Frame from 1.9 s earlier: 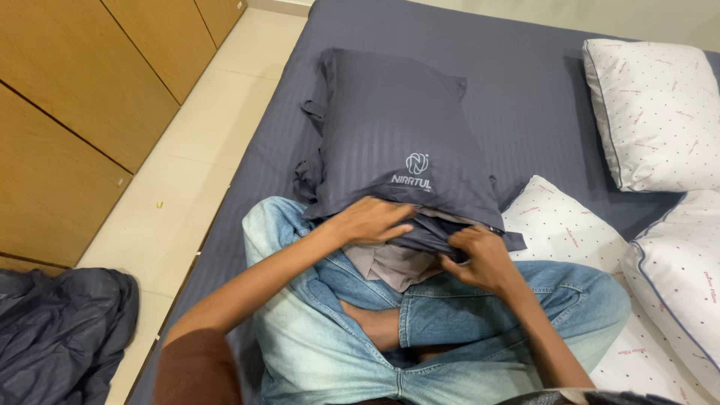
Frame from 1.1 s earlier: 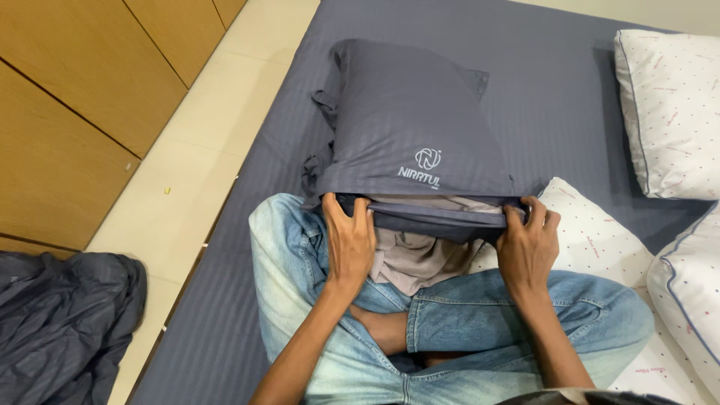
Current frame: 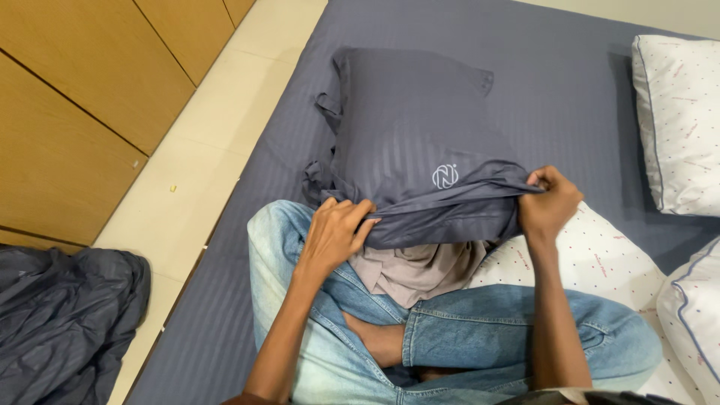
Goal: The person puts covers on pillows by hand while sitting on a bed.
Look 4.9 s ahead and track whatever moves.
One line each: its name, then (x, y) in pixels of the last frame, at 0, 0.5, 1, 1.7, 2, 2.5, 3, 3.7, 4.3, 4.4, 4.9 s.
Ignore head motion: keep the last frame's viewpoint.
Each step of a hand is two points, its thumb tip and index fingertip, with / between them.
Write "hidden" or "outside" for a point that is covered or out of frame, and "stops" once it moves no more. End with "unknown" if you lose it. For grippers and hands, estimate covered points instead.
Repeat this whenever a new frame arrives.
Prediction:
pillow in dark grey logo cover: (419, 144) (411, 149) (422, 153) (414, 149) (409, 148) (420, 154) (418, 172) (416, 174) (414, 169) (414, 169) (414, 157)
left hand: (376, 218)/(367, 213) (344, 215)/(342, 201) (343, 199)/(351, 182) (341, 206)/(357, 190) (333, 200)/(333, 209) (319, 207)/(316, 176) (306, 223)/(332, 208) (358, 211)/(361, 203) (359, 222)/(365, 221) (355, 222)/(353, 219) (364, 188)/(365, 191)
right hand: (535, 192)/(529, 184) (508, 206)/(501, 193) (383, 201)/(373, 172) (398, 163)/(394, 157) (487, 215)/(484, 201) (546, 219)/(552, 204) (549, 241)/(544, 223) (432, 246)/(437, 216) (424, 238)/(426, 226) (422, 229)/(434, 221) (437, 194)/(437, 195)

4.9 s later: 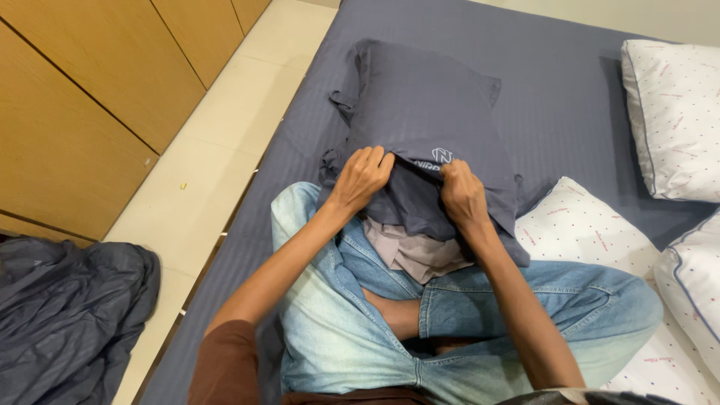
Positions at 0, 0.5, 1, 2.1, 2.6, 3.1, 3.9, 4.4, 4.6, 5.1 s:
pillow in dark grey logo cover: (425, 135) (430, 142) (425, 145) (432, 170) (462, 195) (448, 218) (444, 200) (450, 179) stops
left hand: (379, 165)/(380, 167) (380, 231)/(386, 225) (386, 217)/(380, 223) (292, 236)/(305, 232) (336, 263)/(333, 230) (319, 271)/(339, 263) (476, 114)/(472, 90) (470, 111)/(466, 88) stops
right hand: (446, 170)/(446, 170) (444, 230)/(443, 224) (506, 207)/(513, 192) (565, 266)/(543, 241) (578, 310)/(562, 283) (552, 346)/(533, 322) (486, 115)/(501, 106) (478, 119)/(493, 108) stops

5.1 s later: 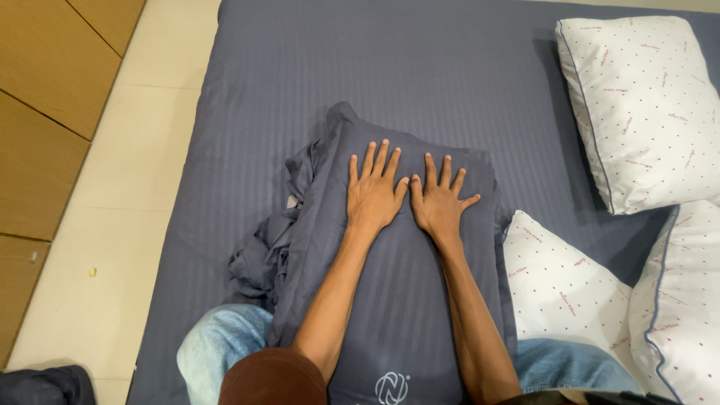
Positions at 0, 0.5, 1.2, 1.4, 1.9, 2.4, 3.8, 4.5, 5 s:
pillow in dark grey logo cover: (399, 261) (395, 267) (389, 283) (393, 278) (392, 280) (399, 288) (398, 394) (386, 381) outside
left hand: (405, 178)/(395, 147) (404, 178)/(393, 148) (390, 166)/(378, 141) (412, 150)/(417, 130) (404, 161)/(393, 142) (381, 173)/(368, 149) outside/(326, 370) outside/(475, 394) outside
right hand: (414, 178)/(430, 156) (413, 175)/(430, 153) (474, 177)/(491, 164) (424, 149)/(425, 137) (414, 161)/(430, 149) (481, 203)/(496, 202) outside outside/(448, 367) outside

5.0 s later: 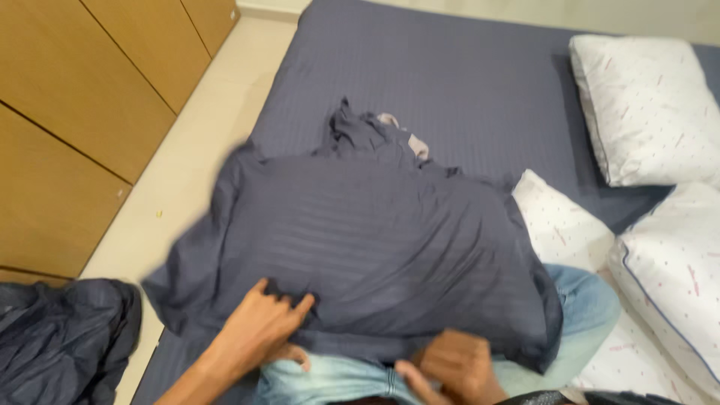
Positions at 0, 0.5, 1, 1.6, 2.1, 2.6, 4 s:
pillow in dark grey logo cover: (377, 253) (374, 262) (380, 249) (385, 248) (394, 247) (419, 194) (403, 193)
left hand: (316, 326)/(323, 287) (362, 196)/(351, 167) (300, 197)/(281, 169) (344, 277)/(333, 230) (281, 216)/(250, 207) (253, 228)/(224, 182) (211, 272)/(204, 269)
right hand: (393, 356)/(420, 370) (375, 197)/(393, 176) (486, 212)/(505, 207) (406, 278)/(424, 235) (487, 200)/(520, 201) (552, 168)/(588, 145) (465, 213)/(493, 185)

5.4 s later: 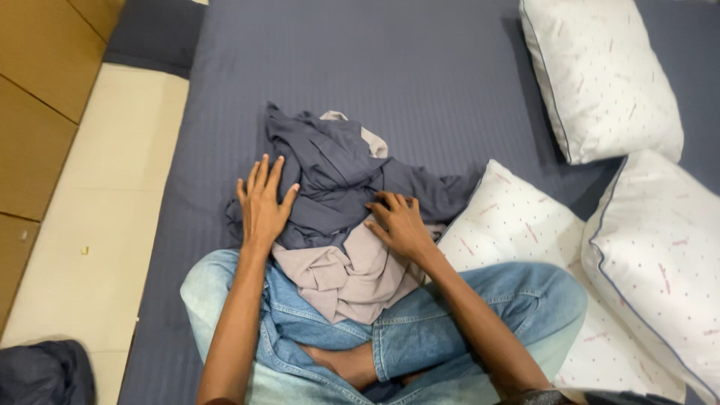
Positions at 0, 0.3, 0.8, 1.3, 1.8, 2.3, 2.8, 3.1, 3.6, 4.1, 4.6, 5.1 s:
white dotted pillow: (602, 77) (602, 77) (602, 77) (602, 77) (613, 49) (372, 234) (351, 281) (353, 269) (359, 287) (343, 304) (343, 332) (375, 321)
taupe pillow cover: (354, 273) (357, 275) (403, 242) (398, 226) (401, 317) stops
left hand: (299, 187)/(283, 159) (325, 209)/(311, 209) (350, 245)/(361, 212) (348, 234)/(358, 206) (350, 198)/(359, 167) (203, 261)/(201, 246) (330, 208)/(336, 189) (348, 214)/(329, 185) (252, 235)/(236, 203) (345, 348)/(340, 287) (201, 332)/(211, 299) (186, 157)/(141, 141)
right hand: (369, 226)/(372, 205) (376, 230)/(378, 211) (445, 163)/(455, 156) (557, 154)/(614, 125) (615, 68)/(637, 37) (561, 279)/(542, 253) (359, 214)/(366, 175) (363, 217)/(376, 192) (422, 219)/(443, 202) (363, 344)/(394, 275) (526, 347)/(526, 325) (614, 95)/(634, 78)

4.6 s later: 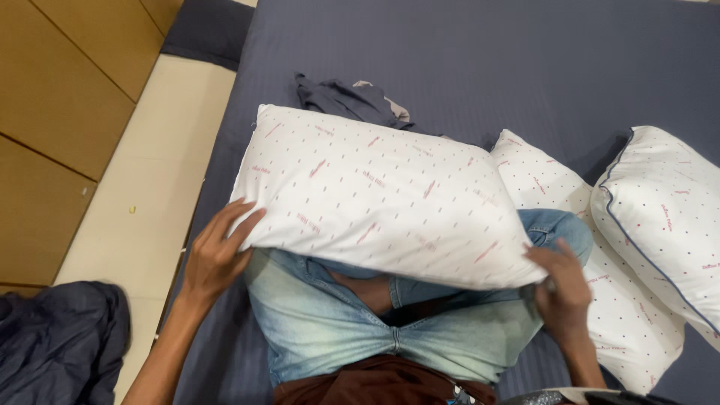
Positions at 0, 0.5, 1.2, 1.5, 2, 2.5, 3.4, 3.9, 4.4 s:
white dotted pillow: (382, 197) (411, 170) (358, 170) (371, 175) (400, 282) (393, 260) stops
taupe pillow cover: (420, 259) (420, 259) (420, 259) (420, 259) (420, 259) (423, 167) (375, 100) (399, 105) (378, 51)
left hand: (251, 241)/(263, 206) (261, 66)/(228, 53) (332, 199)/(303, 159) (288, 169)/(252, 138) (387, 158)/(375, 146) (382, 178)/(380, 183) (361, 47)/(316, 29) (394, 95)/(394, 65) outside
right hand: (535, 271)/(535, 248) (608, 39)/(624, 24) (449, 176)/(469, 153) (479, 179)/(513, 158) (435, 248)/(437, 218) (415, 189)/(423, 190) (411, 142)/(419, 106) (449, 90)/(444, 90) (439, 115)/(442, 110)

